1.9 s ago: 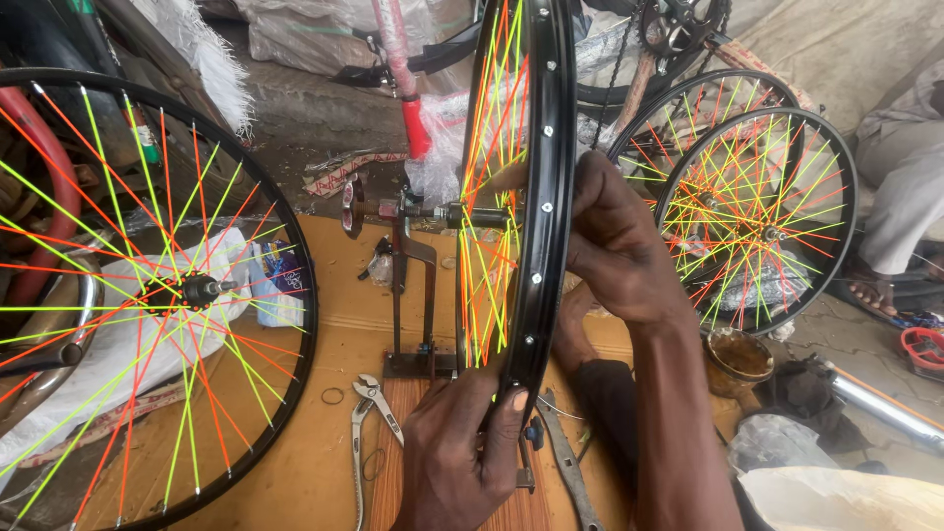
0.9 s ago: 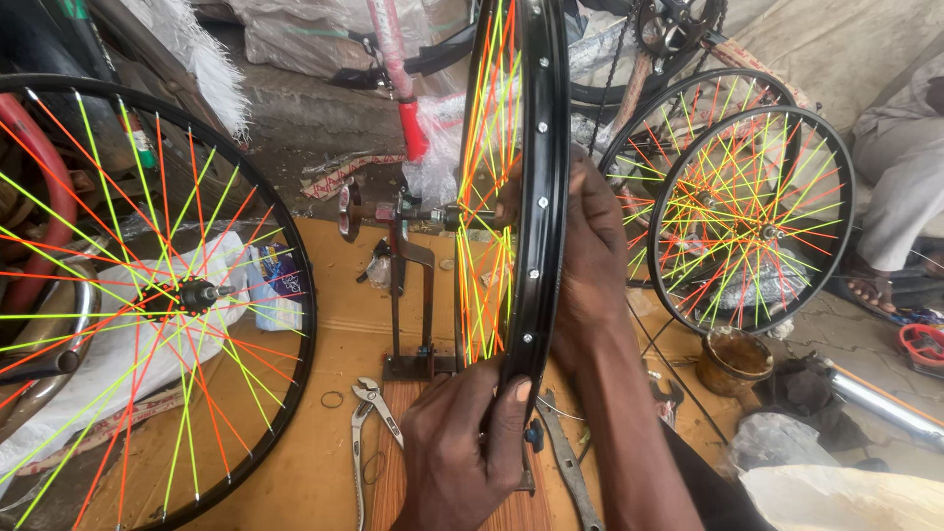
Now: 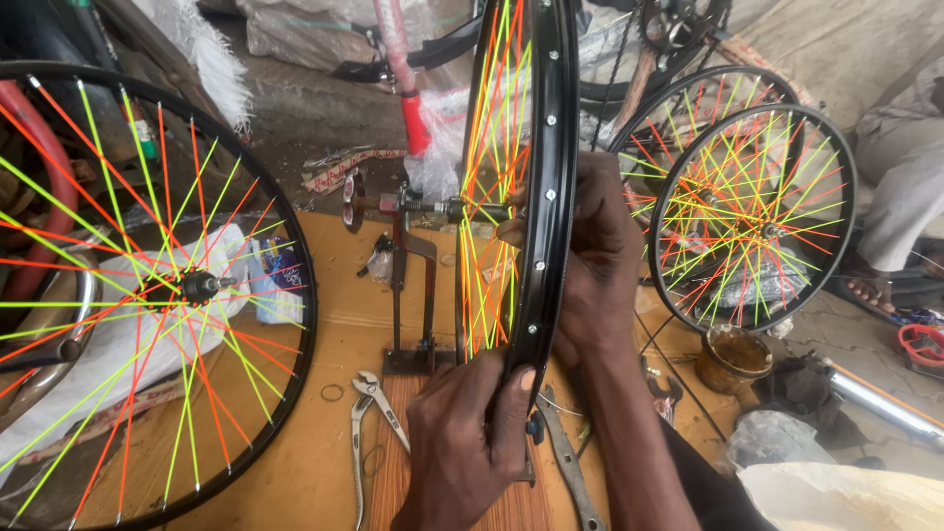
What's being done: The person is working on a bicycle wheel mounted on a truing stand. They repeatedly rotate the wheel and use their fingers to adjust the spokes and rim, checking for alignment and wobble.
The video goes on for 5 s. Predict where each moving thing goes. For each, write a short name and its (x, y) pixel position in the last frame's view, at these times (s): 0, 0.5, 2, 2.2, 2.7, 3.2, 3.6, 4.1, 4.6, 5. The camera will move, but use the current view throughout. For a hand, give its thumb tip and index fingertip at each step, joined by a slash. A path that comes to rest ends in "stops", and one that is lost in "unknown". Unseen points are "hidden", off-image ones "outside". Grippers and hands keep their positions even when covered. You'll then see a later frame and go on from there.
black bicycle wheel with neon orange and yellow spokes: (519, 195) (519, 196) (521, 199) (519, 199) (519, 200) (519, 207) (523, 244) (523, 257) (523, 280) (521, 276)
small silver spoke wrench: hidden hidden hidden hidden hidden (583, 205) (594, 174) hidden hidden hidden
left hand: (525, 368)/(519, 378) (519, 380)/(515, 382) (518, 378)/(518, 373) (514, 378)/(518, 379) (517, 383)/(512, 385) (519, 383)/(510, 363) (523, 324)/(530, 273) (392, 357)/(426, 358) (524, 378)/(497, 367) (537, 370)/(501, 376)
right hand: (509, 228)/(564, 227) (571, 227)/(528, 203) (568, 202)/(521, 192) (572, 202)/(542, 193) (529, 233)/(568, 235) (570, 236)/(582, 227) (589, 182)/(596, 178) (575, 185)/(591, 191) stops

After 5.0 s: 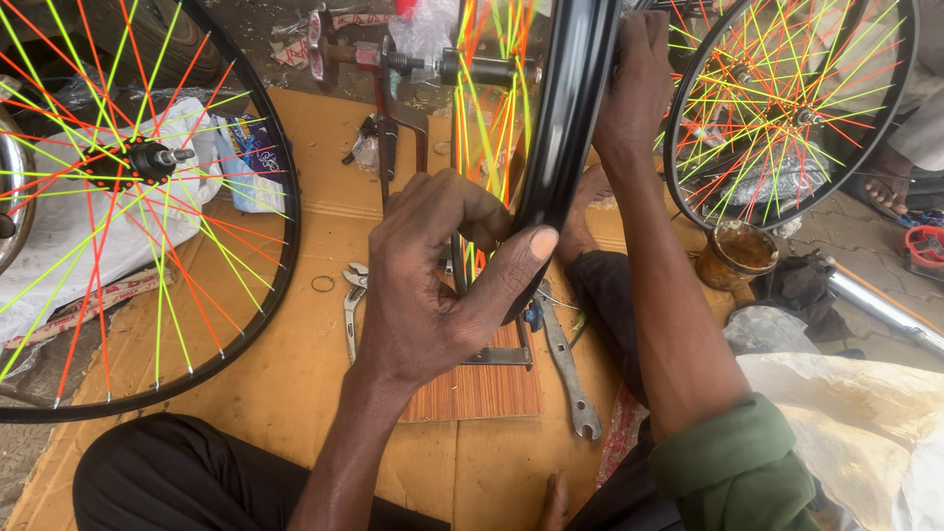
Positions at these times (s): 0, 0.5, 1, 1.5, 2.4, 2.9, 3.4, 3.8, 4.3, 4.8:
black bicycle wheel with neon orange and yellow spokes: (531, 125) (531, 126) (533, 132) (536, 128) (493, 203) (493, 203) (493, 203) (522, 171) (532, 165) (522, 160)
left hand: (546, 238)/(501, 248) (545, 242)/(502, 254) (426, 224)/(423, 279) (373, 234)/(394, 313) outside (505, 497)/(554, 480) (503, 446)/(523, 391) (484, 215)/(480, 152) (439, 236)/(461, 287) (546, 260)/(500, 254)
right hand: (596, 47)/(615, 40) (595, 48)/(615, 31) (596, 48)/(613, 33) (610, 45)/(616, 28) (656, 50)/(653, 30) unknown

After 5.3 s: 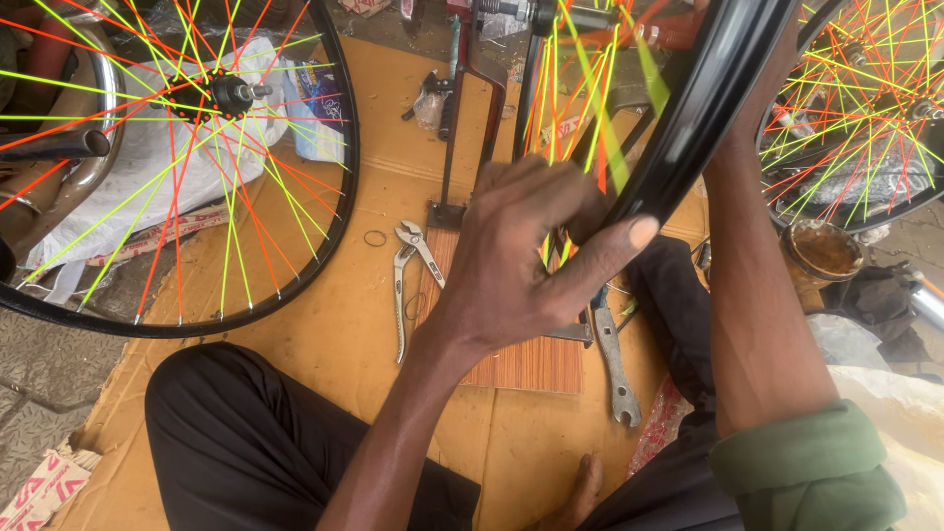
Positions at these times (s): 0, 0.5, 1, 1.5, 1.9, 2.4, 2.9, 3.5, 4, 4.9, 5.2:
black bicycle wheel with neon orange and yellow spokes: (643, 115) (635, 118) (633, 110) (649, 77) (641, 90) (654, 83) (653, 82) (655, 77) (647, 81) (617, 52) (647, 24)
left hand: (645, 240)/(580, 254) (477, 222)/(466, 281) (466, 197)/(455, 227) (576, 211)/(607, 213) (491, 184)/(513, 207) (662, 213)/(593, 201) (637, 233)/(591, 247) (649, 206)/(606, 204) (613, 225)/(594, 227) (547, 296)/(544, 283) (578, 275)/(558, 221)
right hand: (732, 15)/(739, 21) (723, 7)/(733, 16) (738, 0)/outside outside outside (730, 3)/outside (723, 2)/outside outside (710, 11)/(732, 11) (609, 207)/(627, 144) (699, 49)/(644, 23)

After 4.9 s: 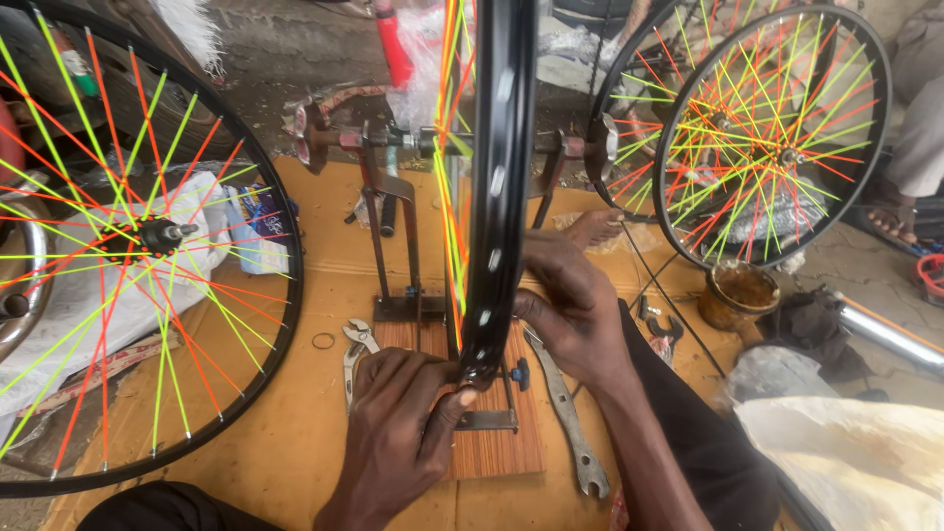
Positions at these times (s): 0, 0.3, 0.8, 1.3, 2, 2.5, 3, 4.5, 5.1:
black bicycle wheel with neon orange and yellow spokes: (488, 170) (491, 156) (496, 140) stops
left hand: (467, 387)/(464, 375) (478, 368)/(452, 322) (487, 348)/(489, 333) (495, 333)/(491, 319) (495, 339)/(490, 300) (496, 336)/(490, 295) (506, 317)/(480, 261) (506, 331)/(469, 267) (497, 332)/(490, 282)
right hand: (505, 298)/(508, 244) (534, 171)/(496, 151) (468, 95)/(549, 109) (522, 113)/(548, 102) (465, 142)/(502, 79) (491, 130)/(529, 120) (534, 119)/(558, 112) (535, 145)/(571, 102) (469, 129)/(530, 106)

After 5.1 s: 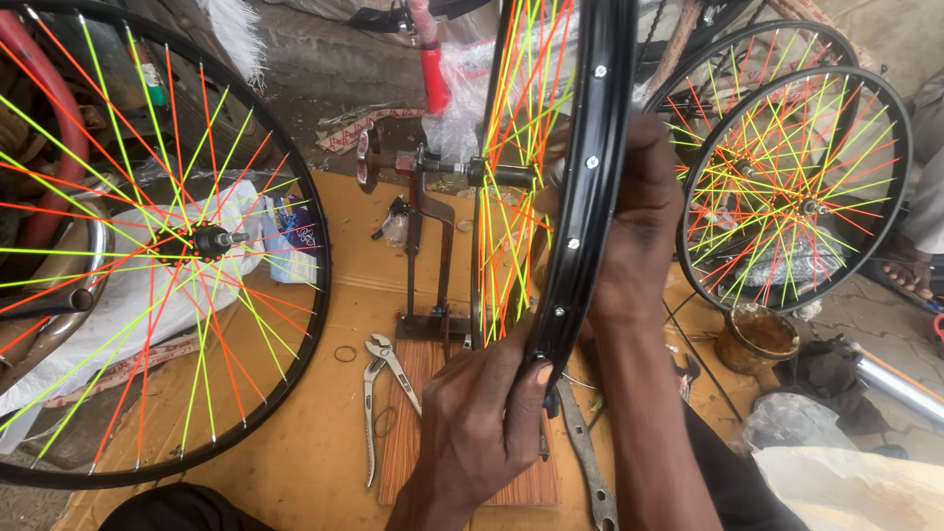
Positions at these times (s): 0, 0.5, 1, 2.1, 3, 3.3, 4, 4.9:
black bicycle wheel with neon orange and yellow spokes: (553, 180) (552, 181) (554, 177) (553, 181) (558, 183) (555, 184) (556, 186) (550, 247)
left hand: (538, 362)/(534, 313) (537, 353)/(538, 313) (560, 349)/(516, 276) (554, 337)/(548, 319) (555, 337)/(548, 288) (551, 345)/(549, 310) (548, 345)/(551, 295) (470, 327)/(494, 322)
right hand: (535, 172)/(593, 155) (577, 177)/(620, 175) (580, 156)/(601, 161) (527, 192)/(590, 180) (600, 187)/(566, 158) (566, 217)/(566, 149) (578, 199)/(591, 198) (609, 171)/(619, 157)

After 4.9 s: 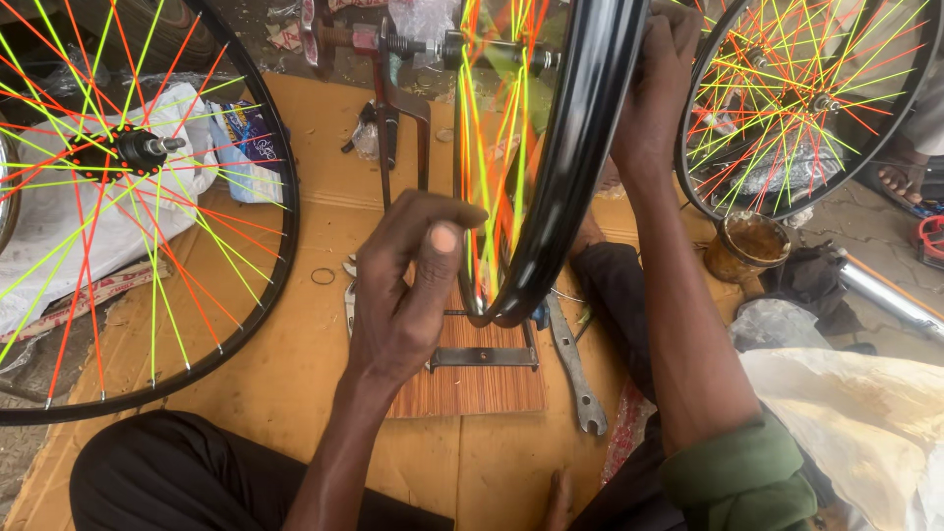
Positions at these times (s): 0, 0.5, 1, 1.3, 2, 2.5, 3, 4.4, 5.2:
black bicycle wheel with neon orange and yellow spokes: (541, 130) (540, 129) (539, 129) (541, 129) (543, 125) (536, 137) (529, 145) (511, 149) (509, 150)
small silver spoke wrench: hidden hidden hidden hidden (644, 16) (633, 176) (568, 305) (542, 323) (538, 326)
left hand: (448, 228)/(476, 226) (549, 267)/(502, 255) (554, 270)/(504, 277) (550, 268)/(503, 277) (543, 273)/(498, 283) (531, 287)/(492, 298) (525, 267)/(480, 210) (498, 321)/(477, 290) (499, 320)/(479, 315)
right hand: (610, 49)/(623, 29) (615, 49)/(621, 35) (610, 47)/(619, 20) (611, 51)/(620, 20) (617, 44)/(623, 25) (618, 192)/(614, 193) (569, 307)/(554, 317) (539, 329)/(529, 342) (535, 332)/(527, 348)

